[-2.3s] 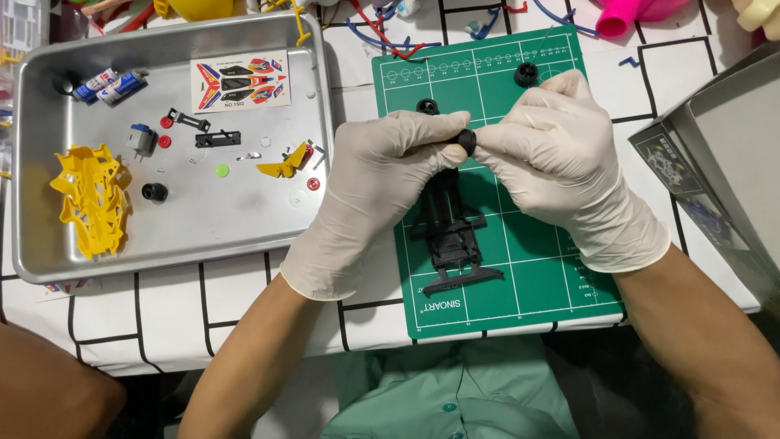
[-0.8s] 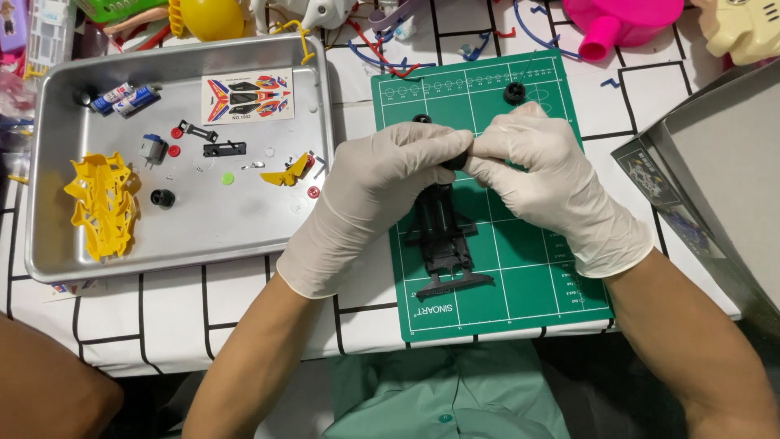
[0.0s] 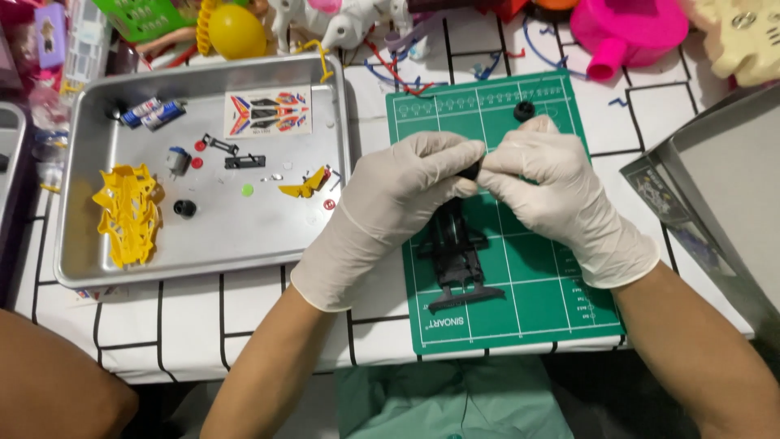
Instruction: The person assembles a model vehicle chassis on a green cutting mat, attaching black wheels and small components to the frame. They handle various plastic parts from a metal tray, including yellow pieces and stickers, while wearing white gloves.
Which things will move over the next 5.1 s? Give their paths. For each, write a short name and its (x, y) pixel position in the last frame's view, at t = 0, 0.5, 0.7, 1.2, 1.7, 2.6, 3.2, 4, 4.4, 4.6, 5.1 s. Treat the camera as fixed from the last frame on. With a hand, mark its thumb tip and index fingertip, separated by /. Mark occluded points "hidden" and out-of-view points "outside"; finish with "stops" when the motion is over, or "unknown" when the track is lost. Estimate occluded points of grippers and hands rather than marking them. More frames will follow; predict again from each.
left hand: (474, 184)/(482, 148) (467, 172)/(478, 129) (469, 174)/(472, 132) (470, 183)/(469, 155) (467, 183)/(469, 155) (478, 173)/(486, 136) (482, 172)/(486, 141) (463, 164)/(476, 128) (472, 178)/(472, 151) (472, 171)/(477, 140) (460, 148)/(468, 109)
right hand: (475, 171)/(483, 184) (480, 159)/(476, 162) (481, 165)/(479, 172) (474, 168)/(483, 184) (477, 168)/(481, 186) (486, 159)/(482, 173) (485, 167)/(474, 175) (488, 161)/(482, 158) (481, 164)/(483, 180) (486, 155)/(485, 172) (487, 147)/(492, 140)

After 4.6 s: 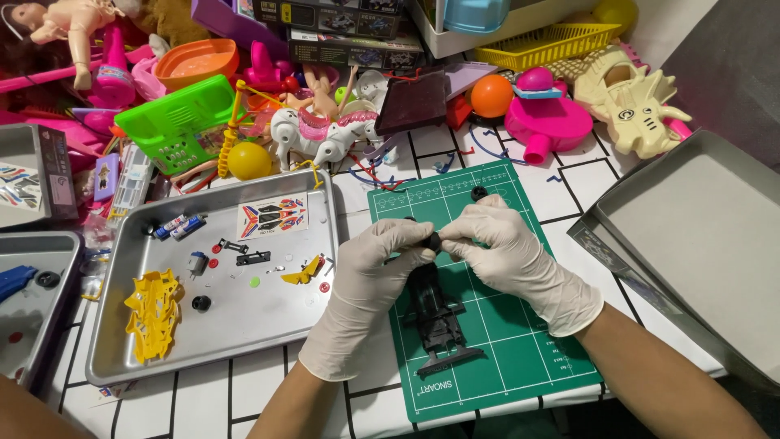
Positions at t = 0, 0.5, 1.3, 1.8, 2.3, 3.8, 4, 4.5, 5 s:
left hand: (430, 248)/(429, 225) (417, 232)/(416, 203) (412, 233)/(400, 201) (402, 226)/(394, 195) (380, 217)/(376, 194) (140, 276)/(143, 254) (138, 307)/(134, 292) (164, 294)/(165, 276) (194, 253)/(203, 230)
right hand: (440, 235)/(441, 248) (439, 229)/(441, 223) (457, 203)/(456, 188) (490, 172)/(492, 168) (501, 171)/(501, 165) (441, 237)/(435, 227) (445, 233)/(436, 224) (448, 230)/(440, 219) (452, 223)/(442, 216)

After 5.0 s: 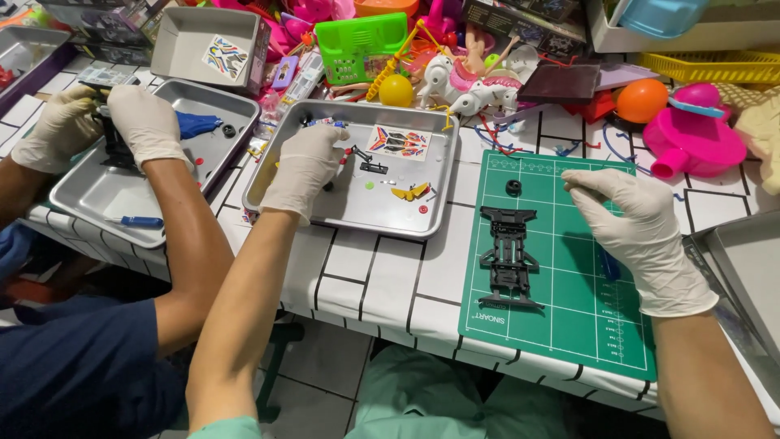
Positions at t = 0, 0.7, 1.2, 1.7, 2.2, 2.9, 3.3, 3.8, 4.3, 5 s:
yellow plastic wing piece: (411, 193) (411, 193) (381, 198) (352, 203) hidden hidden hidden hidden hidden (349, 200)
left hand: (336, 151)/(347, 136) (383, 190)/(393, 173) (391, 191)/(391, 182) (336, 194)/(356, 196) (377, 193)/(380, 192) (397, 182)/(400, 183) (396, 177)/(403, 183) (426, 185)/(433, 183) (420, 175)/(420, 180) (560, 256)/(557, 253)
right hand: (574, 187)/(569, 176) (571, 188)/(566, 176) (571, 189)/(567, 178) (567, 192)/(563, 180) (567, 192)/(563, 181) (565, 193)/(560, 184) (564, 192)/(559, 183) (565, 195)/(559, 185) (565, 195)/(559, 186) (576, 221)/(567, 208)

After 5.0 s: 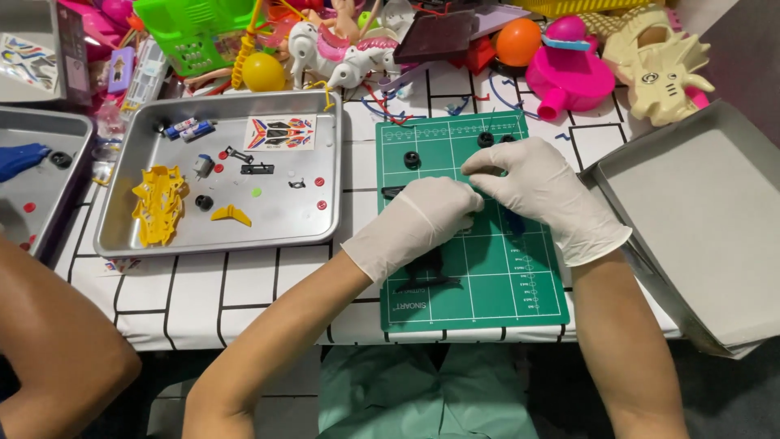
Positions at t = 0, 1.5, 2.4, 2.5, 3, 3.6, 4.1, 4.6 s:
small metal screw: hidden (433, 170) (446, 166) (446, 167) (444, 165) (442, 159) (448, 163) (455, 161)
left hand: (468, 219)/(465, 217) (445, 185)/(460, 147) (453, 184)/(459, 146) (454, 182)/(457, 145) (442, 175)/(446, 144) (446, 167)/(449, 145) (451, 168)/(449, 144) (449, 166)/(449, 151)
right hand: (474, 182)/(462, 171) (455, 186)/(444, 176) (451, 162)/(444, 161) (450, 160)/(445, 157) (448, 164)/(439, 155) (441, 158)/(444, 153) (448, 157)/(449, 157) (451, 162)/(453, 157)

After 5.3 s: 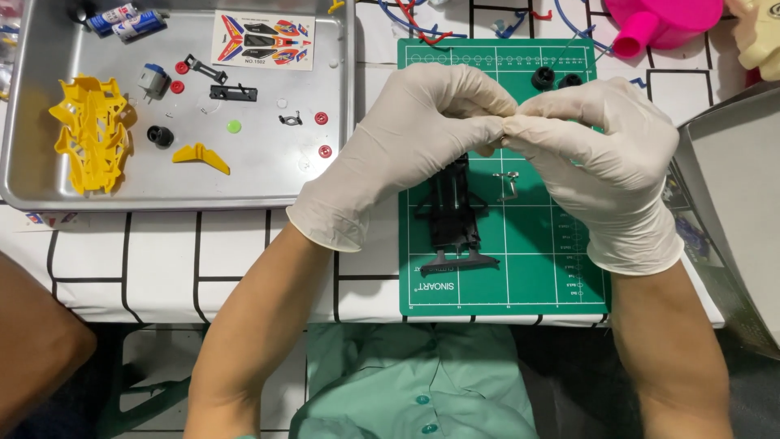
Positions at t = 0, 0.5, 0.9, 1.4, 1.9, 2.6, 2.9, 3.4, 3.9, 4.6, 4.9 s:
black model car chassis: (452, 207) (452, 207) (445, 205) (435, 210) stops
left hand: (511, 128)/(515, 122) (443, 122)/(460, 115) (434, 161)/(436, 139) (421, 153)/(431, 151) (436, 153)/(439, 141) (426, 152)/(425, 159) (422, 152)/(425, 153) (414, 142)/(422, 155) (408, 145)/(422, 155) (416, 148)/(421, 156) (416, 140)/(423, 154)
right hand: (500, 124)/(513, 121) (480, 156)/(477, 154) (449, 222)/(444, 219) (440, 220)/(432, 214) (431, 215)/(425, 209) (427, 213)/(425, 213) (423, 219)/(422, 202) (422, 211)/(426, 209) (432, 207)/(431, 201) (423, 212)/(425, 205) (427, 215)/(425, 201)

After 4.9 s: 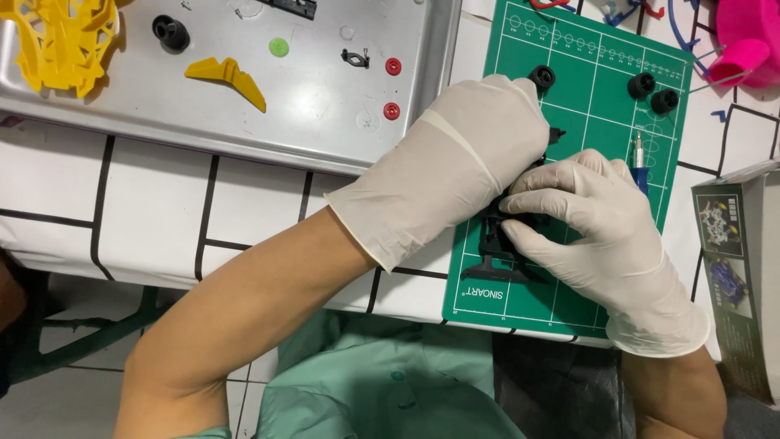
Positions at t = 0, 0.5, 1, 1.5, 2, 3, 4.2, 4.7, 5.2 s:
black model car chassis: (501, 213) (500, 213) (499, 213) (498, 213) (502, 215) (506, 210) (518, 206) stops
left hand: (495, 126)/(497, 144) (492, 135)/(500, 137) (497, 136)/(504, 136) (494, 139)/(495, 140) (504, 140)/(506, 136) (486, 118)/(496, 131) stops
right hand: (500, 220)/(507, 204) (499, 223)/(504, 210) (500, 227)/(502, 208) (501, 222)/(504, 206) (503, 222)/(508, 208) (510, 227)/(509, 212) (511, 224)/(512, 213) (518, 223)/(521, 214) (522, 222)/(528, 214)

